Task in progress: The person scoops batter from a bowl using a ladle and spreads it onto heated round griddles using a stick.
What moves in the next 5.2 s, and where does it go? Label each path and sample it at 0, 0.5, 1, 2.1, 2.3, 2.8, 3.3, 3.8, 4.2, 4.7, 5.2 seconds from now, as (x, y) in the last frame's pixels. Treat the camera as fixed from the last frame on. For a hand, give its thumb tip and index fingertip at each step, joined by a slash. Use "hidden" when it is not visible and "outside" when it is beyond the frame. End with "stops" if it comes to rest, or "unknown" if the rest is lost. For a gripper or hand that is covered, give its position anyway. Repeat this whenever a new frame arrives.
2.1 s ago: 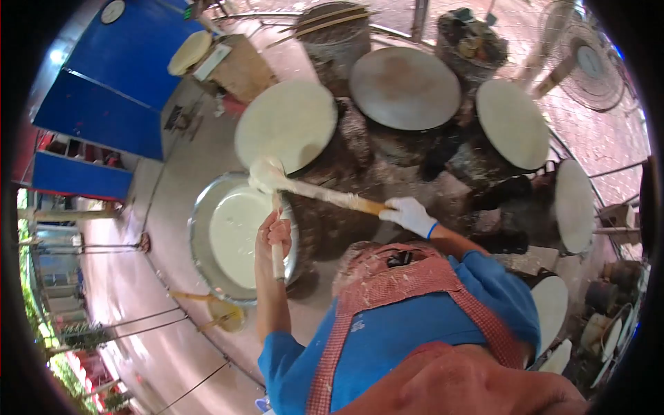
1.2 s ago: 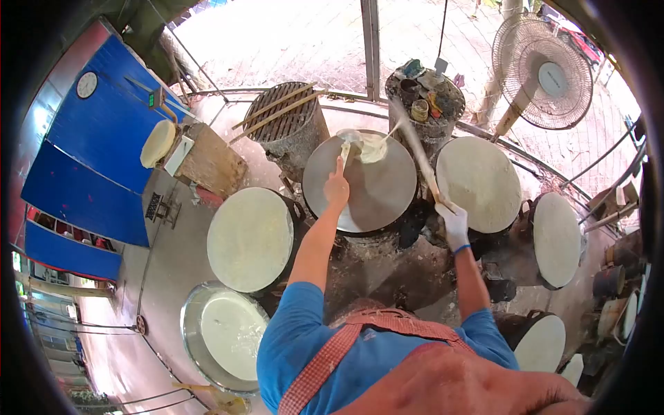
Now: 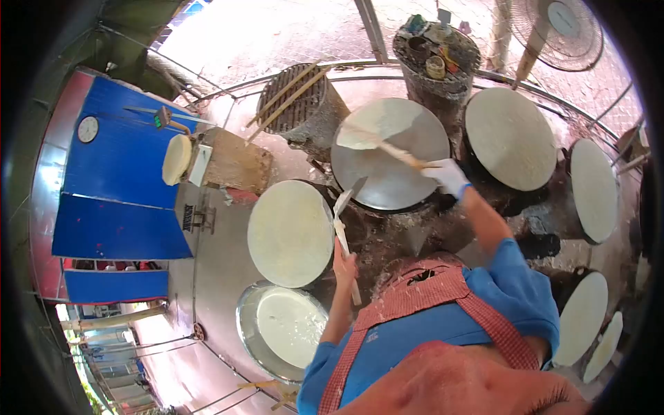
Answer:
metal ladle with pale handle: (339, 230) (355, 262) (364, 280) (369, 310) (361, 316) (341, 325) (337, 335) (345, 325) (356, 315) (374, 303) (351, 310)
flat wooden spreading stick: (389, 148) (405, 132) (386, 148) (375, 141) (407, 174) (382, 222) (407, 217) (439, 183) (446, 169) (421, 113) (425, 170)
left hand: (353, 257)/(336, 239) (375, 280)/(357, 269) (380, 295)/(368, 287) (388, 316)/(380, 317) (378, 326)/(371, 325) (350, 339)/(347, 335) (344, 354)/(344, 339) (350, 341)/(353, 339) (361, 335)/(363, 326) (378, 322)/(379, 328) (354, 323)/(354, 326)
right hand: (427, 172)/(423, 167) (434, 147)/(429, 148) (430, 145)/(428, 149) (416, 133)/(410, 132) (458, 152)/(458, 151) (415, 255)/(421, 247) (429, 245)/(432, 239) (458, 213)/(462, 209) (461, 195)/(462, 189) (441, 136)/(443, 137) (442, 203)/(440, 199)

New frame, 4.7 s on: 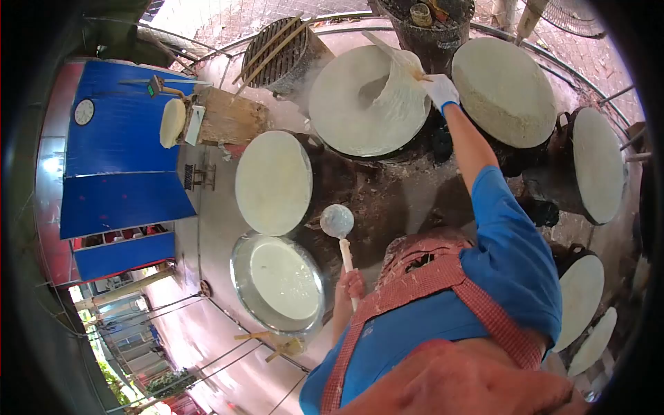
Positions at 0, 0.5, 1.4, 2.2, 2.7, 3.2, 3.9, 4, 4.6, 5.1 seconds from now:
metal ladle with pale handle: (345, 252) (327, 259) (325, 161) (324, 255) (289, 314) (279, 320) (220, 325) (226, 322) (321, 300) (484, 389)
flat wooden spreading stick: (398, 58) (401, 116) (430, 109) (345, 180) (293, 276) (300, 303) (253, 295) (262, 302) (379, 333) (458, 387)
left hand: (350, 272)/(350, 279) (329, 273)/(329, 275) (336, 165)/(333, 170) (325, 260)/(330, 254) (299, 323)/(294, 314) (278, 318)/(281, 323) (223, 331)/(221, 322) (229, 329)/(230, 324) (314, 306)/(308, 315) (482, 384)/(480, 389)
right hand: (420, 82)/(424, 84) (420, 152)/(419, 147) (456, 147)/(460, 144) (407, 222)/(410, 210) (309, 269)/(315, 259) (321, 312)/(328, 303) (284, 306)/(291, 302) (297, 317)/(306, 310) (389, 366)/(399, 357) (418, 408)/(419, 408)

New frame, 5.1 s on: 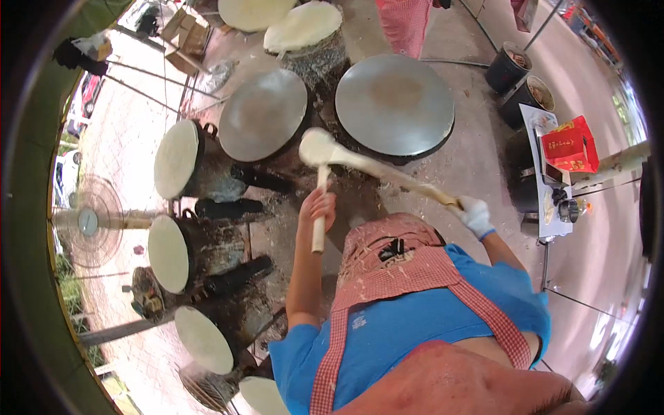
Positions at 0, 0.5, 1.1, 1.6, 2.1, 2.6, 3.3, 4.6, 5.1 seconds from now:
metal ladle with pale handle: (323, 182) (378, 88) (345, 106) (320, 150) (322, 161) (308, 202) (308, 220) (282, 249) (280, 259)
flat wooden spreading stick: (394, 177) (429, 110) (404, 83) (437, 93) (397, 92) (402, 103) (388, 102) (394, 153) (377, 159)
left hand: (320, 188)/(319, 191) (386, 99)/(377, 81) (340, 126)/(339, 100) (315, 177)/(313, 153) (327, 188)/(317, 167) (323, 221)/(308, 208) (323, 238)/(305, 223) (293, 263)/(284, 251) (278, 279)/(289, 261)
right hand: (451, 208)/(456, 202) (451, 163)/(452, 152) (417, 118)/(422, 115) (436, 132)/(436, 132) (429, 129)/(426, 130) (442, 120)/(439, 123) (433, 118)/(429, 120) (417, 208)/(419, 203) (399, 193)/(402, 188)

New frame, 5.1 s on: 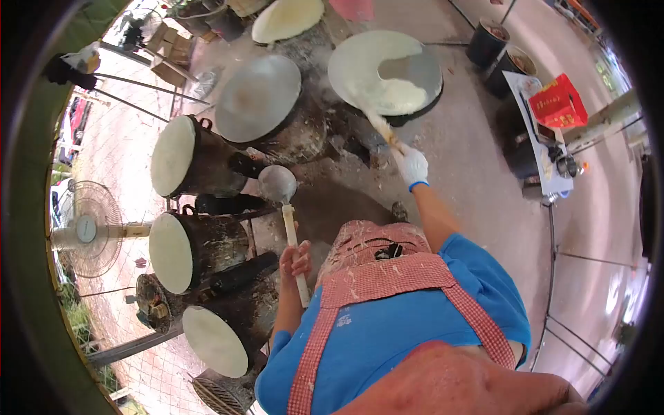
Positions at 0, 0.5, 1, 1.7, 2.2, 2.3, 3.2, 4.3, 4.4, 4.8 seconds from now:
metal ladle with pale handle: (289, 224) (304, 212) (316, 204) (326, 206) (314, 201) (313, 199) (364, 101) (424, 371) (431, 368) (429, 350)
flat wooden spreading stick: (376, 118) (408, 98) (431, 72) (391, 74) (418, 75) (439, 60) (407, 111) (352, 359) (373, 368) (403, 352)
left hand: (289, 246)/(299, 226) (302, 233)/(306, 237) (314, 218)/(311, 224) (331, 217)/(329, 223) (310, 210)/(306, 220) (314, 209)/(308, 220) (367, 106)/(368, 106) (433, 359)/(422, 368) (439, 358)/(429, 364) (428, 347)/(432, 346)
right hand: (402, 148)/(403, 144) (431, 141)/(433, 139) (447, 102)/(447, 102) (417, 102)/(417, 98) (441, 108)/(440, 109) (451, 91)/(452, 93) (428, 147)/(432, 142) (344, 320)/(336, 316) (358, 346)/(349, 343) (390, 340)/(379, 335)

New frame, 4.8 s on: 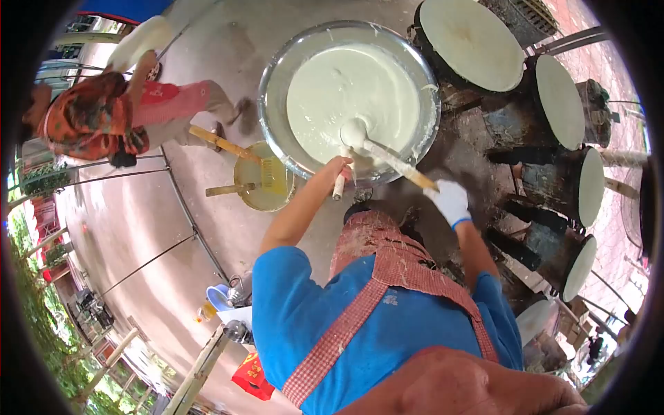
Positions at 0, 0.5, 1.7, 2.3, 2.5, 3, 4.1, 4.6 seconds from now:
metal ladle with pale handle: (347, 154) (287, 13) (548, 276) (530, 331) (535, 338) (550, 304) (554, 271) (551, 269)
flat wooden spreading stick: (396, 164) (480, 35) (512, 307) (508, 357) (513, 365) (515, 352) (505, 355) (527, 344)
left hand: (350, 157)/(346, 161) (291, 42)/(295, 10) (544, 277)/(542, 277) (525, 330)/(529, 333) (535, 328)/(538, 336) (548, 295)/(552, 302) (552, 268)/(554, 264) (548, 266)/(551, 266)
right hand: (427, 191)/(438, 191) (516, 133)/(532, 119) (480, 337)/(477, 336) (491, 355)/(488, 357) (504, 353)/(501, 351) (505, 349)/(501, 348) (498, 355)/(498, 351) (510, 356)/(508, 353)

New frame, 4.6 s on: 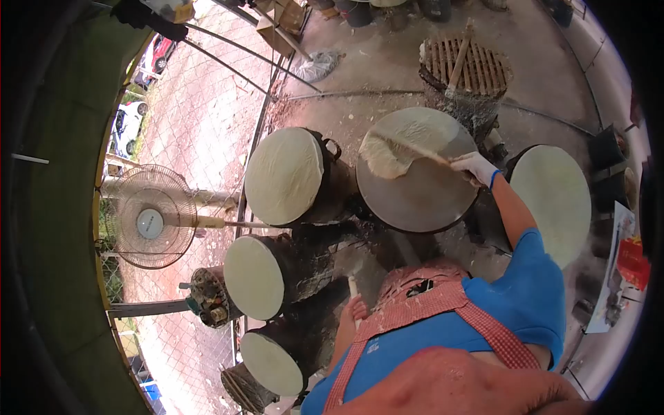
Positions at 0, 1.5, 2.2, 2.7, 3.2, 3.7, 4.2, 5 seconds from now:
metal ladle with pale handle: (353, 285) (348, 312) (318, 323) (332, 326) (352, 314) (362, 310) (349, 309) (341, 289)
flat wooden spreading stick: (415, 148) (428, 203) (439, 238) (443, 216) (420, 238) (475, 197) (451, 202) (451, 192)
left hand: (357, 296)/(355, 304) (350, 321)/(352, 312) (313, 341)/(324, 324) (331, 335)/(334, 339) (349, 327)/(351, 328) (361, 320)/(355, 328) (345, 323)/(348, 329) (340, 297)/(337, 307)
right hand: (459, 161)/(457, 162) (487, 202)/(494, 201) (449, 284)/(457, 275) (448, 251)/(452, 244) (447, 267)/(452, 263) (484, 236)/(485, 229) (468, 232)/(469, 227) (481, 221)/(486, 219)

